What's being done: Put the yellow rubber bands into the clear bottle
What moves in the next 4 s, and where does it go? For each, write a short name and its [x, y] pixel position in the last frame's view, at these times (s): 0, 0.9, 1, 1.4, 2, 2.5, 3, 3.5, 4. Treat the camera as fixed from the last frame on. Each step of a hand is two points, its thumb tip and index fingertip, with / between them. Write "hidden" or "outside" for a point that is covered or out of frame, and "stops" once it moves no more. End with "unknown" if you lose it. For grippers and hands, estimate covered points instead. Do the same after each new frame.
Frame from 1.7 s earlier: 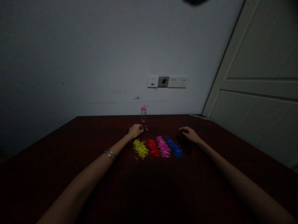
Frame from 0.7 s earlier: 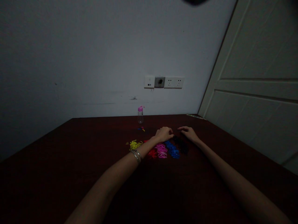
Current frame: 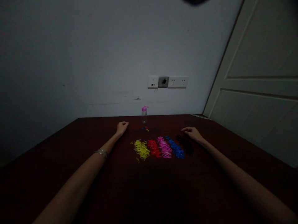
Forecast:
red rubber band: hidden hidden hidden hidden [147, 128] [147, 128] [148, 128] [148, 128] [152, 138]
left hand: [128, 123]/[129, 124] [129, 125]/[130, 127] [129, 125]/[131, 127] [129, 125]/[130, 127] [130, 126]/[131, 127] [141, 128]/[142, 127] [147, 130]/[148, 129] [147, 129]/[147, 130] [151, 139]/[153, 139]
right hand: [185, 132]/[181, 131] [148, 131]/[146, 129] [148, 131]/[146, 129] [146, 131]/[142, 128] [168, 124]/[165, 123] [185, 129]/[182, 128] [184, 130]/[181, 130] stops

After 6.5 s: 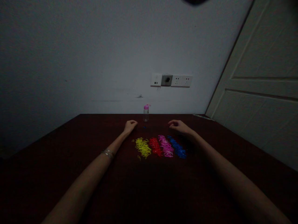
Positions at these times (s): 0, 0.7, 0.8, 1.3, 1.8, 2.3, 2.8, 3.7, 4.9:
blue rubber band: [144, 128] [144, 128] [144, 128] [144, 127] [144, 128] [167, 134] hidden hidden hidden
left hand: [137, 123]/[138, 124] [141, 127]/[143, 127] [142, 128]/[143, 127] [143, 127]/[143, 127] [144, 127]/[144, 128] [165, 133]/[166, 133] [151, 122]/[150, 126] [137, 119]/[139, 125] [136, 120]/[138, 125]
right hand: [171, 128]/[168, 125] [180, 130]/[179, 128] [180, 129]/[178, 129] [180, 130]/[178, 129] [180, 130]/[178, 129] [180, 130]/[178, 129] [180, 130]/[178, 129] [145, 127]/[145, 124] [174, 132]/[170, 131]

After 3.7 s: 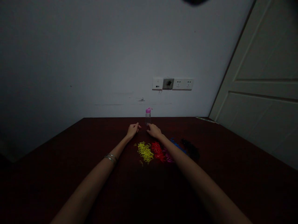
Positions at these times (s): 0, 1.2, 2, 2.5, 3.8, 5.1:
small clear bottle: [148, 118] [148, 118] [148, 118] [148, 118] [153, 127] [154, 127]
pink bottle cap: [148, 111] [148, 111] [148, 111] [148, 111] [155, 117] [155, 117]
left hand: [139, 123]/[141, 128] [138, 123]/[140, 128] [137, 123]/[139, 128] [146, 120]/[142, 115] [157, 128]/[154, 124] [159, 129]/[156, 123]
right hand: [147, 130]/[147, 127] [176, 135]/[172, 134] [185, 133]/[181, 134] [184, 133]/[181, 134] [150, 119]/[156, 119] [154, 120]/[152, 111]

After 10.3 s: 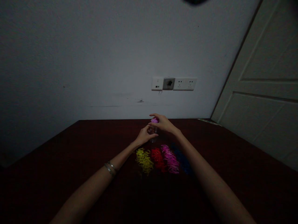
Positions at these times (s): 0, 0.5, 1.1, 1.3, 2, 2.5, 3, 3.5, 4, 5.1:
small clear bottle: [154, 133] [153, 133] [154, 132] [153, 132] [153, 132] [153, 132] [153, 129] [152, 130] [151, 131] [148, 130]
pink bottle cap: [155, 121] [154, 120] [166, 129] [166, 133] [166, 136] stops
left hand: [158, 135]/[154, 130] [158, 135]/[154, 131] [157, 135]/[155, 131] [156, 135]/[155, 130] [155, 138]/[155, 130] [155, 139]/[156, 131] [145, 137]/[148, 125] [151, 138]/[153, 130] [151, 137]/[152, 132] [148, 139]/[150, 134]
right hand: [151, 124]/[149, 116] [154, 125]/[152, 115] [167, 133]/[165, 130] [168, 137]/[165, 135] [169, 140]/[166, 138] [171, 136]/[166, 130] [154, 145]/[149, 144] [150, 160]/[144, 154] [148, 167]/[142, 160] [147, 155]/[142, 156]

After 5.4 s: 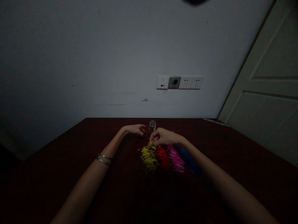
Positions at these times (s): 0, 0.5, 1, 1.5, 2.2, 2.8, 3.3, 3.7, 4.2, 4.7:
bunch of yellow rubber bands: [151, 145] [154, 119] [154, 120] [153, 126] [152, 139] stops
bunch of yellow rubber bands: hidden hidden hidden hidden hidden [146, 149] [146, 151] [147, 149] [149, 118] [153, 120]
left hand: [144, 136]/[149, 129] [141, 129]/[140, 124] [141, 129]/[140, 124] [141, 130]/[142, 124] [141, 131]/[143, 131] [142, 150]/[144, 146] [144, 152]/[147, 151] [144, 150]/[146, 150] [147, 120]/[149, 121] [151, 122]/[151, 121]
right hand: [153, 146]/[150, 146] [156, 119]/[155, 120] [155, 121]/[154, 120] [155, 121]/[154, 120] [163, 129]/[161, 129] [161, 139]/[157, 138] [164, 135]/[160, 134] [168, 130]/[164, 129] stops

